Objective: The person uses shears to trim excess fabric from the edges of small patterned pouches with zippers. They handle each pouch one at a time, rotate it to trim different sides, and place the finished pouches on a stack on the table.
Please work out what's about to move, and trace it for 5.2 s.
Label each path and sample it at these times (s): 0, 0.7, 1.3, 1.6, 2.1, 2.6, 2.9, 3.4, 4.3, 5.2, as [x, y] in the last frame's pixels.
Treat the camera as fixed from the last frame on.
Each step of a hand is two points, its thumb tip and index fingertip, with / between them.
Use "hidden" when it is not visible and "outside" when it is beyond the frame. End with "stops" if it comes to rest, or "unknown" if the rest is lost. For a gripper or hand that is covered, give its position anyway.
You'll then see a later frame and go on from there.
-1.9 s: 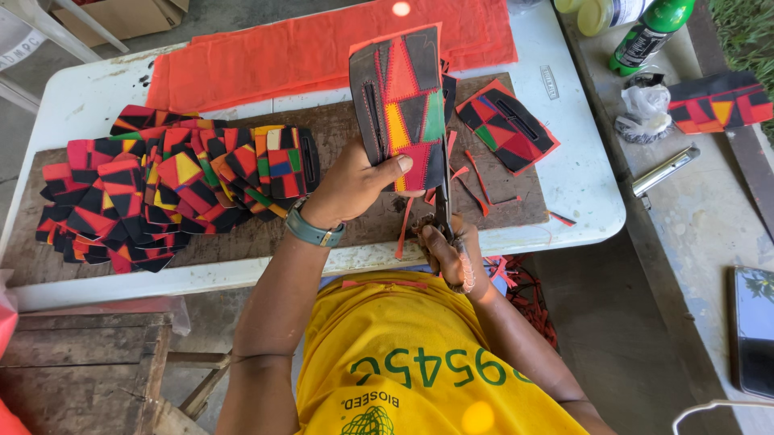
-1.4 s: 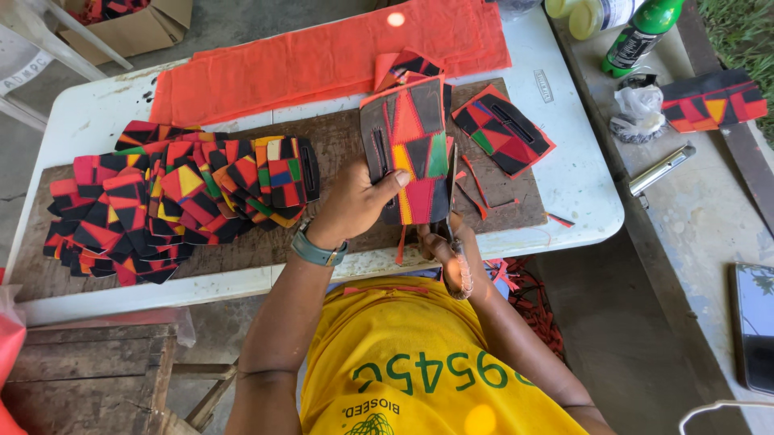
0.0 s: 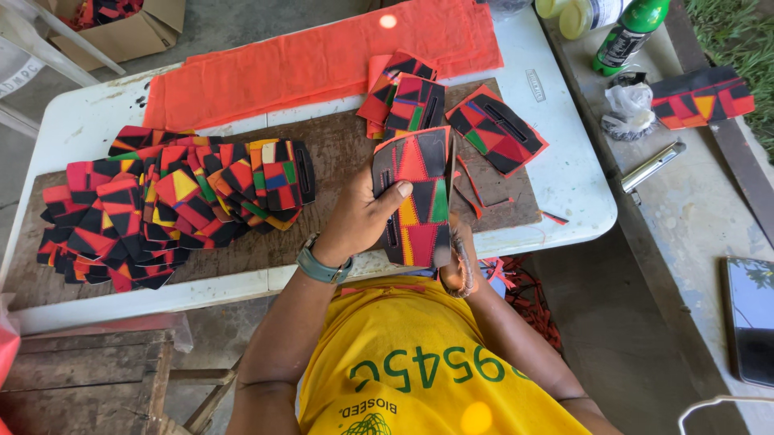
large metal shears: [451, 220] [453, 210] [469, 198] [511, 155] [452, 213] [438, 208] [444, 205] [450, 204] [461, 206] [499, 186]
patchwork zipper pouch with yellow triangle: [412, 197] [415, 217] [385, 230] [420, 181] [370, 147] [374, 158] [373, 152] [388, 161] [396, 173] [412, 205]
left hand: [408, 185]/[412, 161] [414, 203]/[419, 182] [395, 214]/[418, 188] [424, 182]/[437, 176] [413, 156]/[419, 148] [424, 165]/[421, 155] [415, 157]/[413, 149] [433, 185]/[435, 162] [432, 186]/[433, 176] [386, 195]/[404, 169]
right hand: [423, 229]/[412, 214] [427, 224]/[419, 208] [448, 222]/[435, 227] [473, 174]/[471, 140] [424, 227]/[419, 214] [419, 223]/[416, 210] [424, 215]/[423, 226] [427, 215]/[424, 222] [437, 214]/[429, 222] [477, 197]/[473, 205]

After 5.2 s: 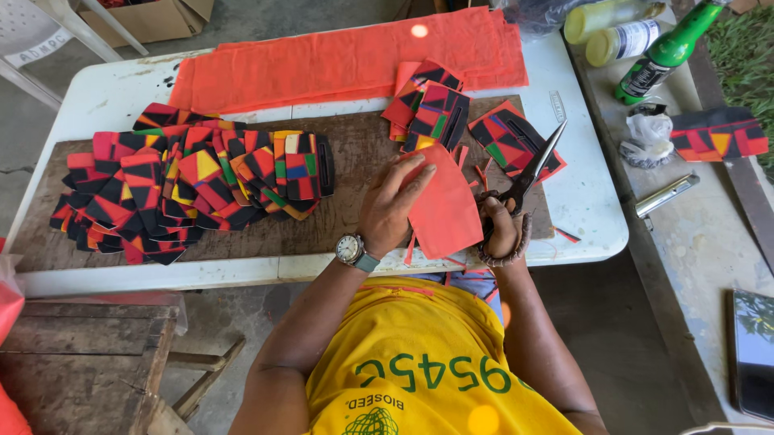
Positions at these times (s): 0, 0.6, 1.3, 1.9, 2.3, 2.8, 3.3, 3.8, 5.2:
large metal shears: [518, 193] [521, 192] [511, 198] [477, 210] [449, 217] [451, 218] [453, 224] [449, 225] [458, 229]
patchwork zipper pouch with yellow triangle: [440, 201] [339, 164] [326, 166] stops
patchwork zipper pouch with yellow square and blue stripe: [437, 118] [437, 118] [463, 96] [432, 86] [428, 95] [434, 101] [437, 129] [438, 131] [467, 178]
left hand: [407, 191]/[430, 166] [338, 191]/[305, 155] [435, 134]/[419, 121] [415, 165]/[420, 141] [421, 166]/[425, 146] [425, 172]/[427, 150] [416, 165]/[416, 146] [415, 165]/[415, 149] [421, 184]/[426, 164]
right hand: [494, 202]/[489, 210] [497, 201]/[492, 211] [483, 197]/[479, 213] [453, 240]/[443, 229] [428, 238]/[428, 222] [434, 232]/[430, 238] [436, 241]/[435, 239] [432, 238]/[428, 243] [437, 236]/[430, 214]

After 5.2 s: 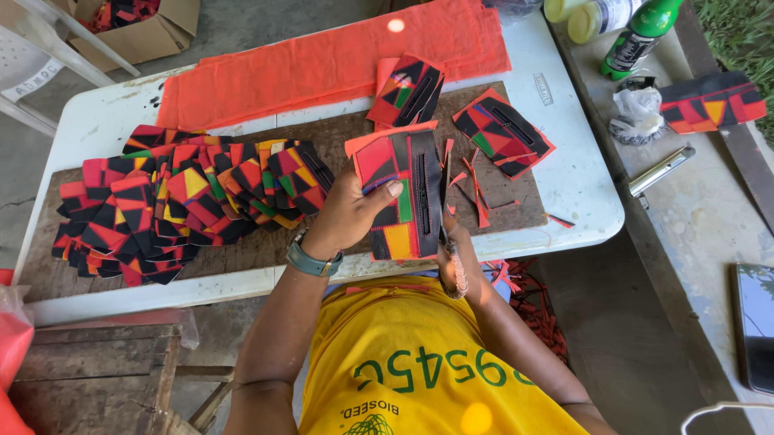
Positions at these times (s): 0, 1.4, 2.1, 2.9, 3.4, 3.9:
large metal shears: [445, 227] [446, 228] [472, 187] [462, 203] [440, 211] [480, 159]
patchwork zipper pouch with yellow square and blue stripe: [398, 193] [401, 211] [396, 243] [357, 141] [350, 142] [371, 160]
left hand: [400, 185]/[404, 164] [406, 202]/[414, 183] [405, 232]/[427, 197] [396, 153]/[399, 144] [388, 150]/[390, 133] [410, 171]/[414, 163]
right hand: [424, 236]/[416, 214] [427, 235]/[419, 231] [440, 222]/[429, 207] [441, 228]/[424, 227] [425, 233]/[416, 222] [448, 181]/[442, 181]

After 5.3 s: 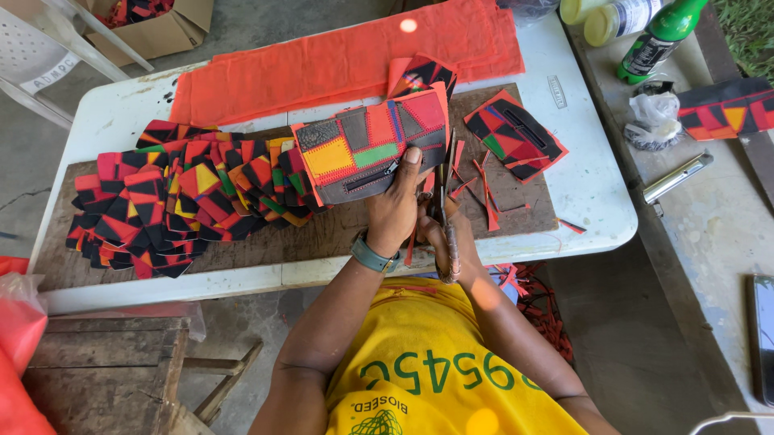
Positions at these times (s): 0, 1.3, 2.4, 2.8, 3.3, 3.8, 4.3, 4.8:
large metal shears: [440, 205] [449, 205] [446, 227] [441, 228] [444, 228] [444, 224] [450, 225] [451, 226]
patchwork zipper pouch with yellow square and blue stripe: [373, 145] [381, 161] [379, 142] [384, 144] [386, 140] [393, 131] [406, 158] [407, 177]
left hand: [413, 154]/[411, 140] [415, 176]/[417, 162] [381, 187]/[394, 159] [389, 189]/[401, 163] [388, 184]/[399, 157] [396, 157]/[403, 141] [407, 175]/[411, 163] [409, 191]/[415, 177]
right hand: [422, 220]/[422, 219] [433, 219]/[428, 226] [436, 255]/[423, 239] [424, 248]/[418, 233] [428, 240]/[426, 245] [426, 238]/[429, 251] [431, 238]/[425, 243] [426, 234]/[425, 243]

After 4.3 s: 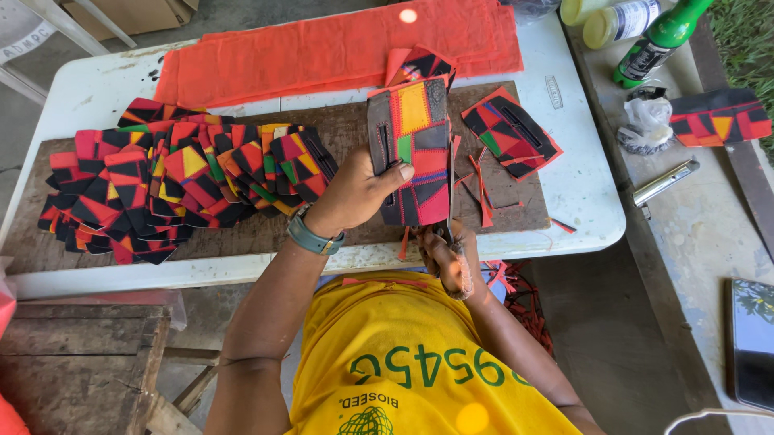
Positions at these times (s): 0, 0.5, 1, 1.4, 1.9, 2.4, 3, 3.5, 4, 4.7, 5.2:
large metal shears: [449, 222] [450, 224] [450, 218] [453, 218] [456, 218] [460, 214] [512, 143] [444, 204] [448, 204] [456, 199] [459, 203]
patchwork zipper pouch with yellow square and blue stripe: [410, 152] [413, 172] [417, 177] [421, 196] [425, 205] [425, 220] [415, 169] [376, 143] [385, 146] [399, 157] [404, 171]
left hand: [410, 169]/[415, 158] [412, 186]/[417, 173] [416, 191]/[421, 177] [412, 175]/[417, 154] [418, 188]/[422, 157] [417, 193]/[425, 166] [446, 190]/[448, 166] [415, 154]/[421, 138] [420, 155]/[430, 143] [428, 169]/[434, 161] [427, 185]/[436, 177]
right hand: [429, 235]/[422, 239] [425, 231]/[423, 239] [423, 227]/[420, 233] [423, 231]/[416, 209] [413, 237]/[409, 219] [438, 227]/[430, 231] [460, 160]/[470, 153] [426, 222]/[418, 204] [426, 211]/[426, 223] [435, 205]/[431, 209] [436, 211]/[428, 213]

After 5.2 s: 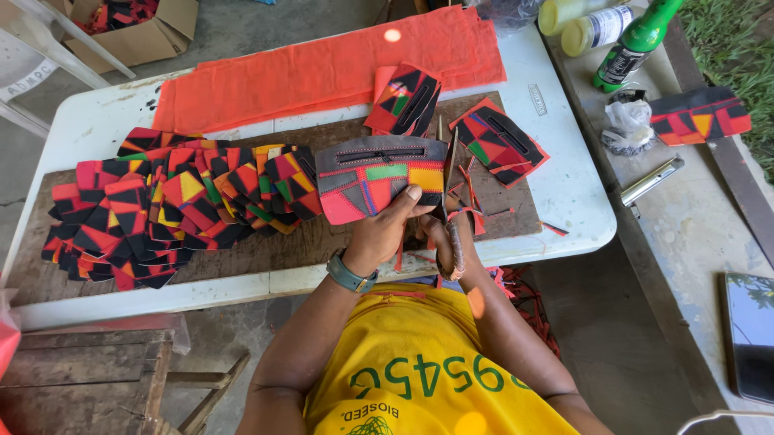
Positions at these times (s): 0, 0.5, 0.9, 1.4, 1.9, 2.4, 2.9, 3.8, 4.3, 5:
large metal shears: [445, 205] [449, 207] [496, 177] [517, 176] [495, 190] [486, 200] [493, 205] [530, 194] [537, 175] [441, 233]
patchwork zipper pouch with yellow square and blue stripe: [381, 178] [370, 168] [395, 184] [434, 176] [279, 165] [262, 147] [281, 161] [274, 153] stops
patchwork zipper pouch with red triangles and green patch: [499, 141] [499, 141] [499, 141] [499, 141] [499, 141] [499, 141] [499, 141] [505, 128] [453, 155] [328, 119]
left hand: [412, 189]/[420, 181] [405, 186]/[404, 169] [434, 217]/[441, 198] [430, 196]/[432, 185] [346, 207]/[316, 167] [264, 145]/[265, 144] [322, 205]/[325, 190] [474, 126]/[461, 110] [410, 144]/[399, 112] [364, 161]/[362, 135]
right hand: [423, 215]/[416, 217] [430, 222]/[429, 240] [454, 196]/[451, 186] [488, 193]/[471, 181] [475, 200]/[456, 207] [468, 210]/[452, 216] [474, 213]/[462, 219] [510, 225]/[493, 213] [486, 187]/[498, 182] [426, 253]/[418, 242]

